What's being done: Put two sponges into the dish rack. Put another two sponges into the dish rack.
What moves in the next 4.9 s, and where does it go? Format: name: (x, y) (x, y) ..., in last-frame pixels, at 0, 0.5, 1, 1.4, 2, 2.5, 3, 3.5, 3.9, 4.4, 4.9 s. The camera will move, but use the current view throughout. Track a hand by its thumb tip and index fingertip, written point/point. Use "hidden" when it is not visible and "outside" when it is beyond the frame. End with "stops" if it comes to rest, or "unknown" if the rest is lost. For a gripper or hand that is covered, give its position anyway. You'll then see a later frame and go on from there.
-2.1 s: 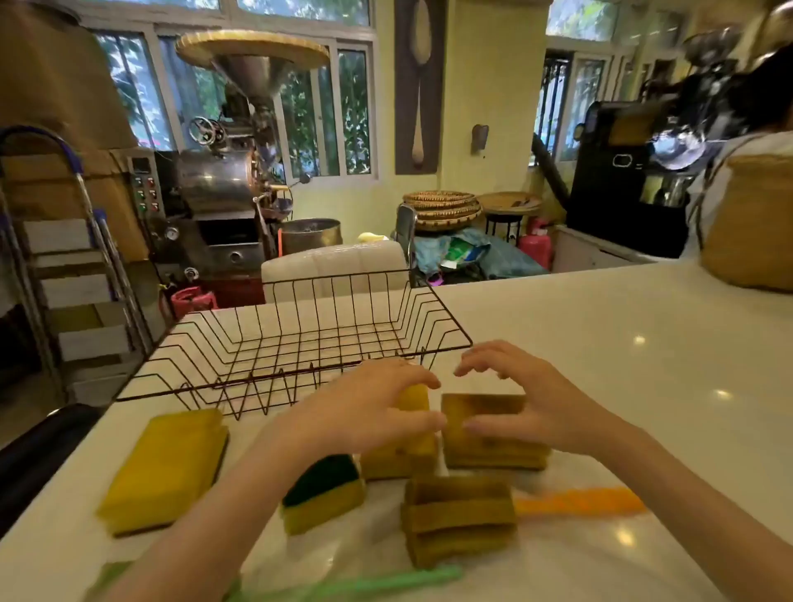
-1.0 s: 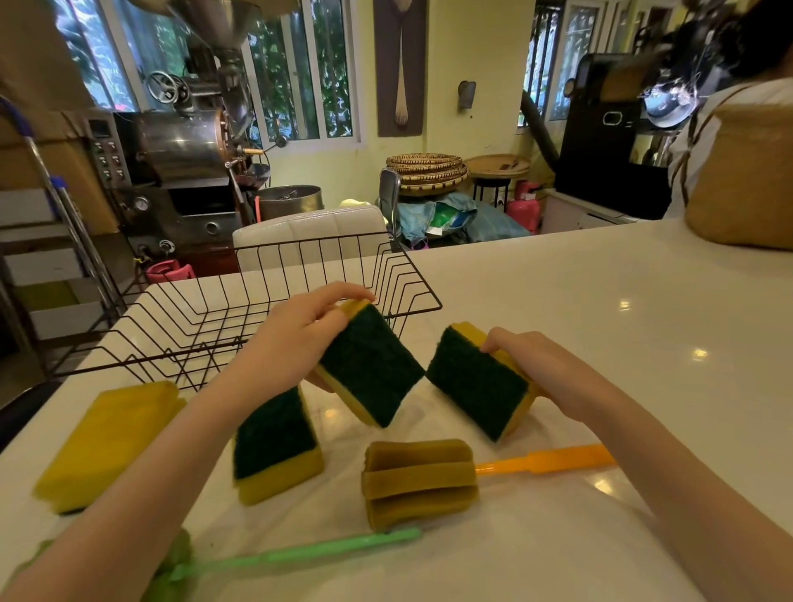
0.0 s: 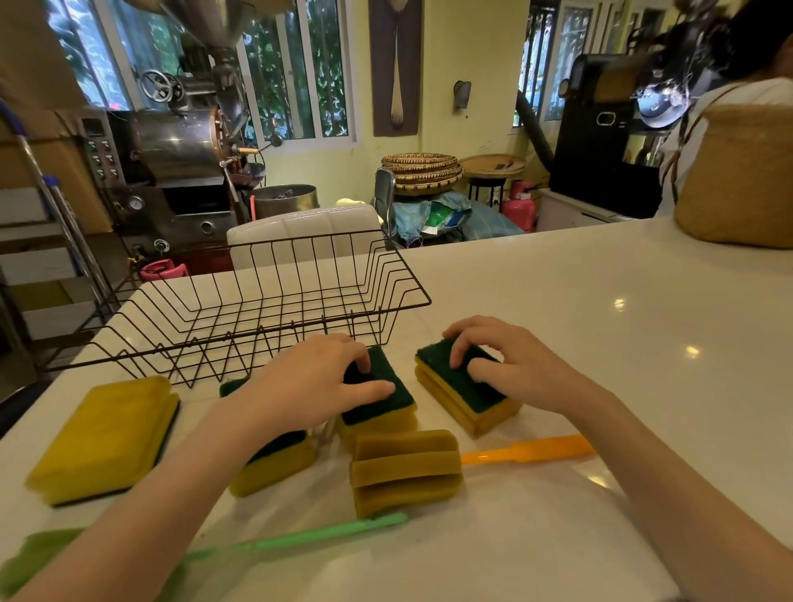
yellow and green sponge: (378, 400) (379, 395) (398, 342) (335, 258) (302, 291) (305, 291) (304, 293) (292, 290) stops
yellow and green sponge: (467, 385) (468, 388) (482, 337) (420, 248) (347, 253) (346, 280) (347, 286) (335, 286) stops
yellow and green sponge: (105, 439) (105, 439) (105, 439) (105, 439) (105, 439) (105, 439) (105, 439) (105, 439) (105, 439) (105, 439) (84, 439)
left hand: (397, 384)/(377, 366) (395, 415)/(381, 368) (398, 344)/(399, 313) (345, 265)/(346, 233) (309, 299)/(315, 271) (311, 299)/(314, 273) (314, 301)/(317, 277) (308, 291)/(313, 250) (232, 353)/(217, 251) (174, 445)/(184, 378) (146, 479)/(143, 385)
right hand: (463, 364)/(448, 364) (494, 415)/(440, 371) (482, 359)/(441, 313) (423, 272)/(395, 225) (351, 269)/(331, 236) (349, 296)/(330, 269) (349, 300)/(329, 275) (306, 291)/(287, 258) (217, 362)/(188, 272) (231, 494)/(184, 399) (245, 488)/(189, 415)

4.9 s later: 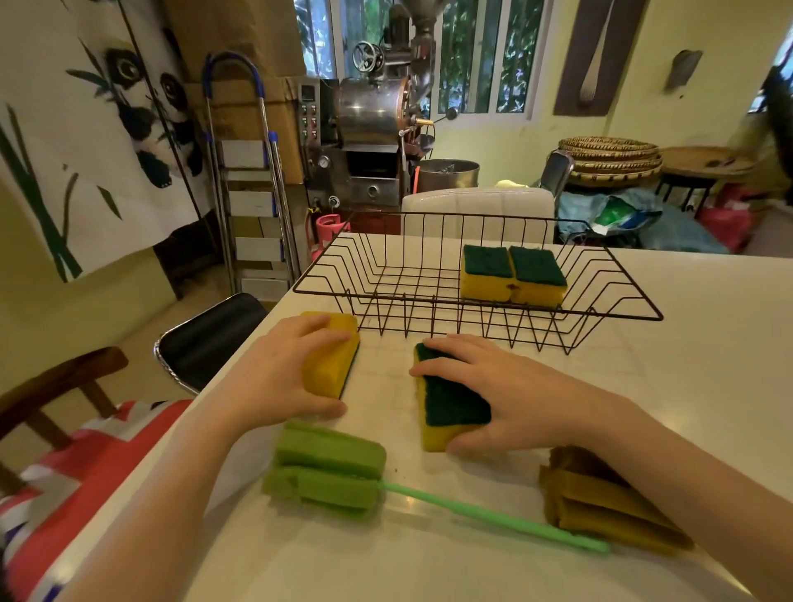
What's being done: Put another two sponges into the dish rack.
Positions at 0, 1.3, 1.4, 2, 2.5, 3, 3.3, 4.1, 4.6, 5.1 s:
yellow and green sponge: (328, 359) (351, 373) (351, 373) (370, 378) (389, 345) (398, 229) (394, 240) (388, 258) stops
yellow and green sponge: (452, 397) (452, 397) (452, 397) (459, 395) (485, 347) (472, 238) (454, 232) (439, 268) stops
left hand: (352, 405)/(358, 325) (301, 316)/(315, 316) (311, 317)/(319, 313) (407, 385)/(361, 354) (399, 375)/(407, 329) (396, 257)/(407, 222) (397, 266)/(409, 235) (394, 277)/(410, 249) (391, 279)/(407, 252) (400, 281)/(411, 254)
right hand: (438, 448)/(399, 364) (433, 448)/(399, 355) (433, 450)/(402, 353) (444, 436)/(423, 361) (478, 387)/(454, 309) (466, 260)/(460, 197) (444, 248)/(443, 196) (426, 278)/(423, 241) (423, 282)/(419, 246) (422, 287)/(419, 248)

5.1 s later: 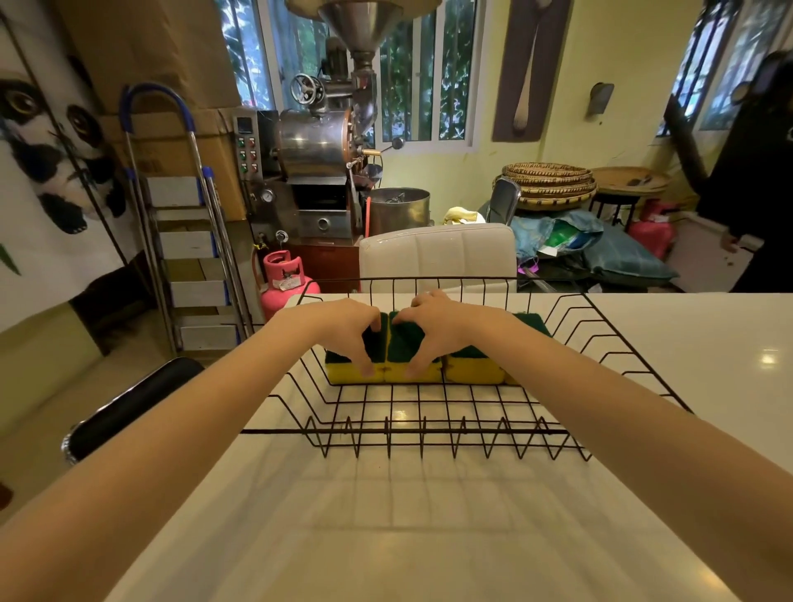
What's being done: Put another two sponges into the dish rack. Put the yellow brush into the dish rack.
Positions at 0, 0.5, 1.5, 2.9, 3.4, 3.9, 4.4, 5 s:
yellow and green sponge: (357, 349) (369, 359) stops
yellow sponge brush with orange handle: outside outside outside (458, 347) (506, 289) (487, 344) (489, 382) (486, 392)
left hand: (375, 371)/(383, 329) (523, 461)/(512, 327) outside (407, 369)/(422, 299) (451, 350)/(468, 333) (408, 367)/(415, 371) (405, 381)/(415, 379) (421, 387)/(412, 384)
right hand: (402, 374)/(391, 320) (478, 393)/(484, 284) outside (487, 341)/(464, 325) (485, 299)/(470, 290) (508, 339)/(479, 299) (525, 393)/(523, 372) (510, 383)/(504, 373)

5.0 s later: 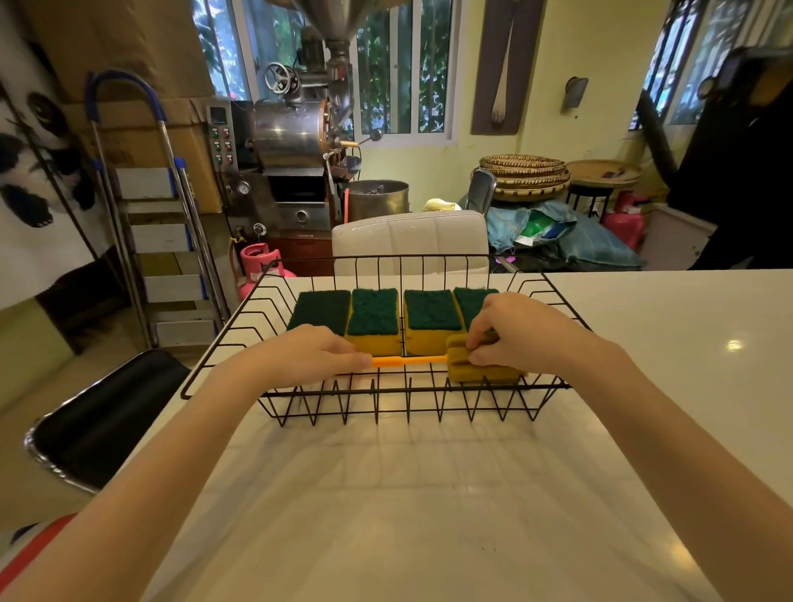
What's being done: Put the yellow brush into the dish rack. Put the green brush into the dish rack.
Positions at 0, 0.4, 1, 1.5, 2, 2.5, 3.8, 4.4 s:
green sponge brush with green handle: outside outside outside outside (491, 296) (475, 311) (394, 360) (393, 383)
left hand: (375, 355)/(371, 356) (365, 309)/(384, 296) outside/(294, 469) outside (390, 353)/(401, 295) (461, 291)/(431, 150) (336, 370)/(345, 334) (330, 381)/(341, 356)
right hand: (463, 350)/(459, 343) (435, 344)/(410, 277) outside/(249, 567) outside (508, 215)/(465, 196) (471, 251)/(449, 247) (453, 332)/(451, 356) (440, 342)/(446, 371)

